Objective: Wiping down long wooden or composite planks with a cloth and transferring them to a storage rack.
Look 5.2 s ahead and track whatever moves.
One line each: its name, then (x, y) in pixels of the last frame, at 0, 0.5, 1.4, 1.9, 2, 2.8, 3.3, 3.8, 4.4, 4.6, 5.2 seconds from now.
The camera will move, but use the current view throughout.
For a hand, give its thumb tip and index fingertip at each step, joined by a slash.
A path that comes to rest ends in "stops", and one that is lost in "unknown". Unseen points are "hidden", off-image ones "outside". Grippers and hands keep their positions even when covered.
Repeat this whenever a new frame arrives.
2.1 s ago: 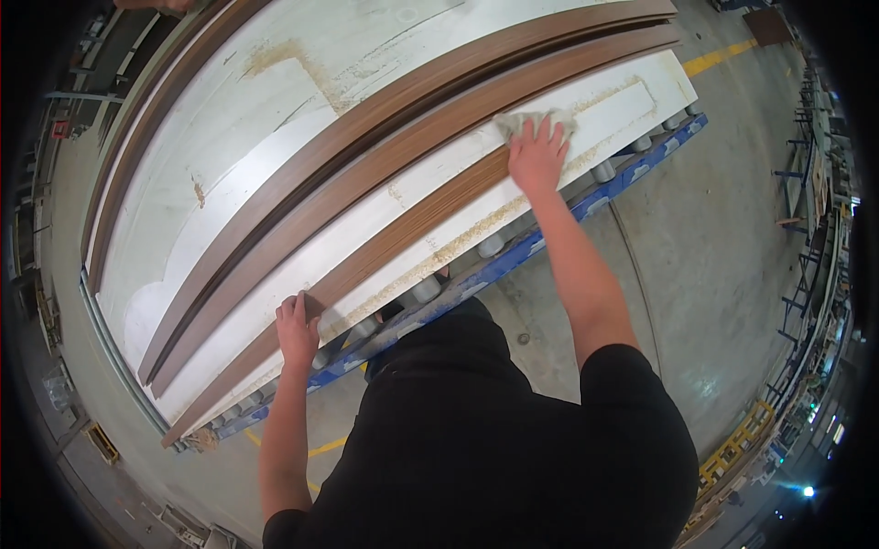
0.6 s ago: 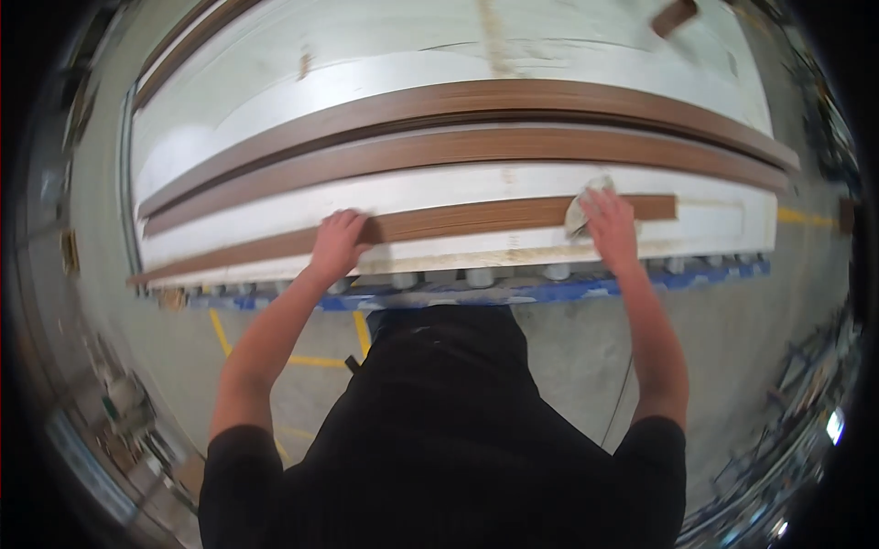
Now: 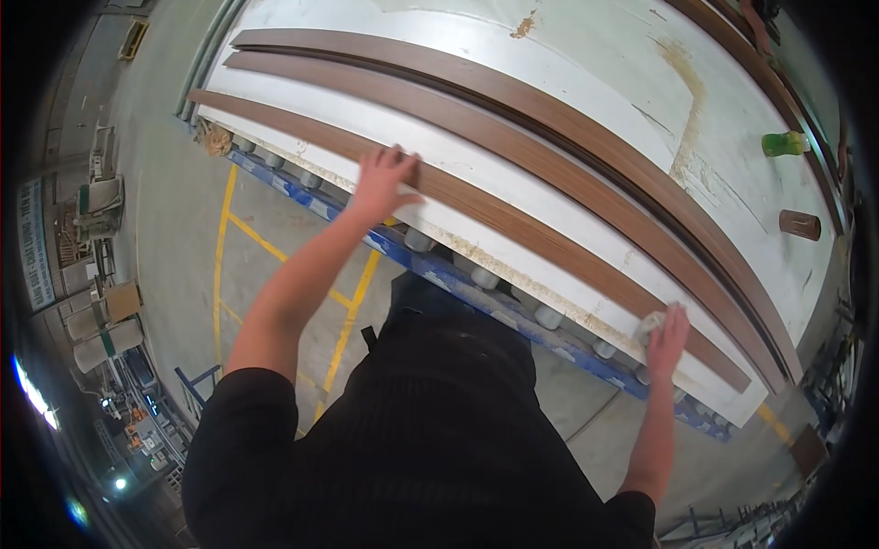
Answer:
off-white wiping cloth: (652, 327) (448, 202) (557, 270) (451, 209) (459, 215) (329, 143) (400, 187) (321, 153) (306, 148) (269, 134) (265, 142)
long brown plank: (481, 207) (441, 185) (458, 209) (512, 237) (521, 242) (376, 162) (357, 153) (356, 166) (312, 153) (295, 139) (306, 158)
left hand: (417, 197)/(415, 154) (395, 186)/(396, 144) (436, 216)/(445, 181) (422, 199)/(435, 168) (408, 197)/(419, 165) (300, 135)/(301, 107) (259, 118)/(260, 92) (291, 145)/(290, 116) (247, 109)/(240, 100) (246, 109)/(240, 101) (251, 164)/(250, 160)
right hand: (659, 330)/(671, 306) (451, 212)/(465, 183) (574, 270)/(592, 267) (451, 199)/(472, 194) (461, 212)/(482, 205) (352, 165)/(346, 141) (453, 220)/(455, 192) (360, 179)/(357, 157) (352, 171)/(349, 150) (304, 144)/(296, 128) (309, 146)/(302, 129)

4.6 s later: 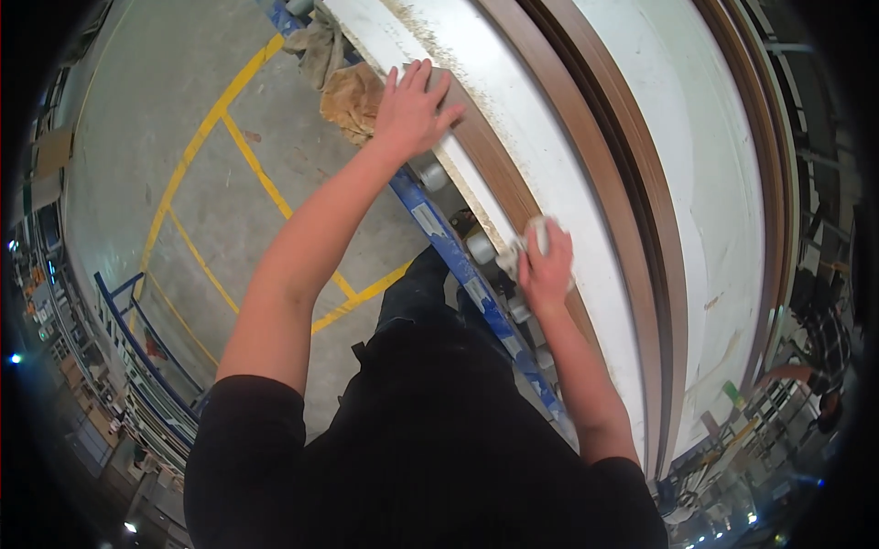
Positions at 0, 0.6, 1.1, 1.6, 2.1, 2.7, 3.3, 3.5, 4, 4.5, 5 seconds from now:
off-white wiping cloth: (526, 247) (523, 265) (432, 114) (450, 160) (492, 198) (587, 433) (597, 390) stops
long brown plank: (584, 329) (574, 347) (557, 314) (556, 304) (544, 293) (599, 378) (638, 387) (633, 395) (648, 369) (640, 359) (641, 369)
left hand: (457, 104)/(445, 70) (498, 296)/(495, 284) (548, 304)/(555, 283) (538, 301)/(549, 278) (512, 316)/(532, 288) (561, 343)/(598, 336) (621, 294)/(663, 290) (581, 252)/(625, 245) (592, 200)/(626, 196) (598, 272)/(633, 251) (598, 269)/(621, 256)
right hand: (525, 252)/(531, 228) (538, 271)/(541, 240) (449, 107)/(445, 76) (474, 162)/(459, 130) (498, 204)/(486, 174) (586, 429)/(592, 427) (616, 421)/(610, 408) (636, 429)/(633, 417) (656, 415)/(650, 409) (650, 400)/(639, 399) (653, 406)/(640, 402)

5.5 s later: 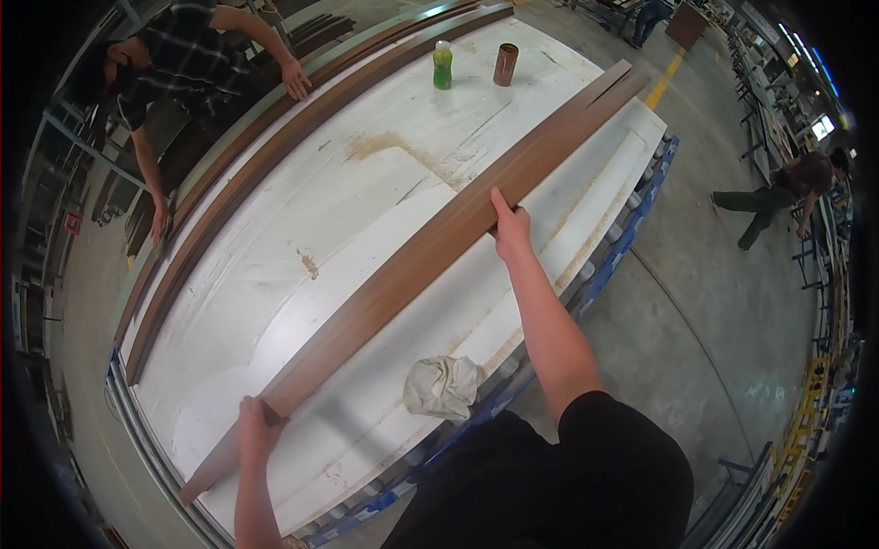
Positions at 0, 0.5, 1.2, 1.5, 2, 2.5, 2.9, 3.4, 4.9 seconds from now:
stack of long brown planks: (398, 261) (398, 261) (398, 261) (398, 261) (398, 261) (398, 261) (398, 261) (592, 104) (605, 86)
left hand: (287, 424)/(265, 403) (284, 403)/(263, 383) (314, 381)/(287, 349) (383, 363)/(348, 340) (584, 405)/(571, 388) (650, 285)/(634, 274) (636, 135)/(626, 111) (607, 100)/(587, 72) (626, 87)/(616, 74)
right hand: (494, 189)/(498, 198) (468, 186)/(480, 209) (484, 205)/(499, 214) (581, 325)/(586, 319) (637, 400)/(635, 402) (706, 332)/(704, 334) (721, 241)/(717, 246) (730, 172)/(727, 179) (619, 69)/(615, 86)

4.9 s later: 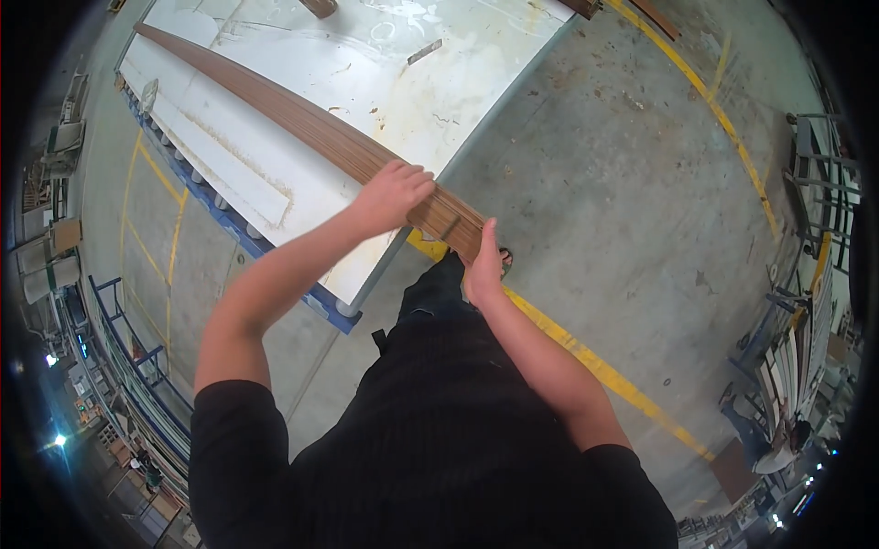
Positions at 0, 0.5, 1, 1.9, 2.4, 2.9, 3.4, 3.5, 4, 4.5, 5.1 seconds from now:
stack of long brown planks: (305, 121) (292, 113) (245, 89) (297, 114) (406, 190) (451, 214) (420, 224) (420, 219) (464, 197) (686, 233) (786, 175)
left hand: (409, 210)/(431, 185) (444, 225)/(457, 207) (410, 221)/(384, 170) (305, 109)/(325, 114) (446, 220)/(450, 213) (506, 274)/(518, 265) (279, 115)/(311, 103) (278, 117)/(307, 104) (291, 105)/(324, 79) (602, 104)/(620, 75) (765, 79)/(755, 71)
right hand: (495, 220)/(477, 220) (480, 256)/(487, 247) (435, 207)/(445, 203) (578, 332)/(571, 301) (612, 349)/(594, 330) (564, 322)/(549, 298) (652, 425)/(630, 386) (649, 426)/(638, 385) (673, 413)/(677, 364) (718, 397)/(725, 356) (760, 375)/(763, 355)

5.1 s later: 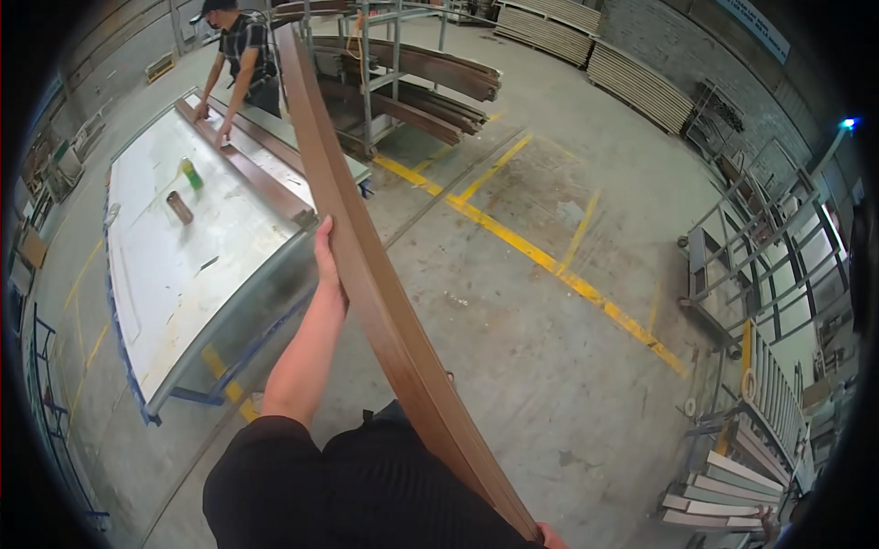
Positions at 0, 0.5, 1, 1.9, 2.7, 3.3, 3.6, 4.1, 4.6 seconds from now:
stack of long brown planks: (382, 302) (489, 226) (493, 188) (439, 144) (410, 135) (395, 131) (392, 132) (385, 131) (380, 124)
left hand: (327, 216)/(357, 214) (460, 168)/(478, 176) (473, 153)/(484, 160) (424, 118)/(430, 125) (392, 114)/(398, 120) (380, 110)/(385, 117) (379, 112)/(383, 119) (389, 122)/(395, 127) (378, 115)/(379, 125)
right hand: outside/(531, 531) (592, 476)/(594, 460) (622, 365)/(617, 361) (568, 226)/(565, 234) (509, 183)/(507, 189) (486, 174)/(485, 182) (481, 173)/(481, 181) (458, 167)/(457, 172) (438, 152)/(437, 159)

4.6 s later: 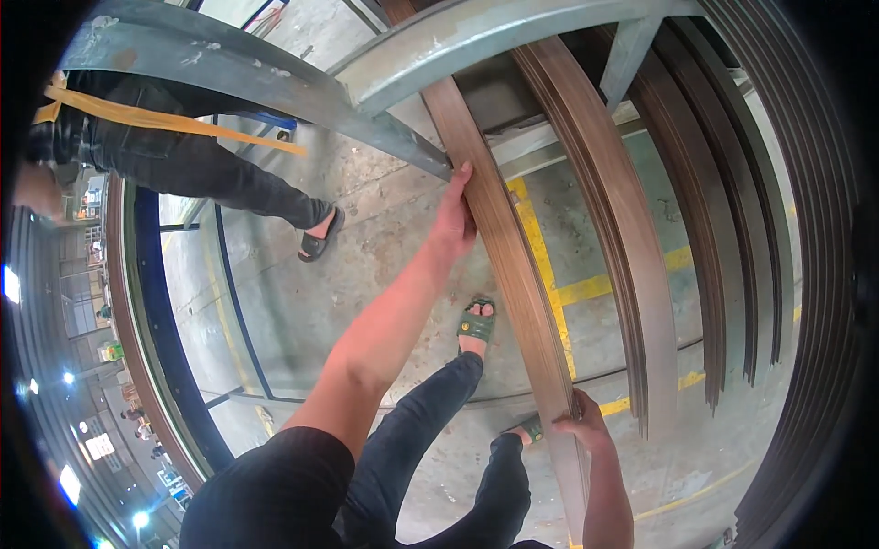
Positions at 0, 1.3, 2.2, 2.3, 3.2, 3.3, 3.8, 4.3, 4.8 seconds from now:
stack of long brown planks: (481, 178) (493, 207) (494, 238) (484, 218) (491, 181) (487, 179) (476, 152) (503, 177) (449, 60)
left hand: (465, 163)/(484, 170) (515, 223)/(512, 224) (508, 318)/(514, 309) (518, 324)/(527, 319) (512, 240)/(514, 240) (515, 268)/(517, 265) (553, 347)/(545, 337) (575, 363)/(544, 339) (599, 375)/(551, 343)
right hand: (552, 428)/(568, 390) (510, 269)/(525, 260) (556, 477)/(578, 433) (553, 482)/(577, 443) (549, 381)/(566, 341) (539, 354)/(556, 316) (514, 290)/(547, 262) (524, 106)/(527, 108) (448, 50)/(453, 68)

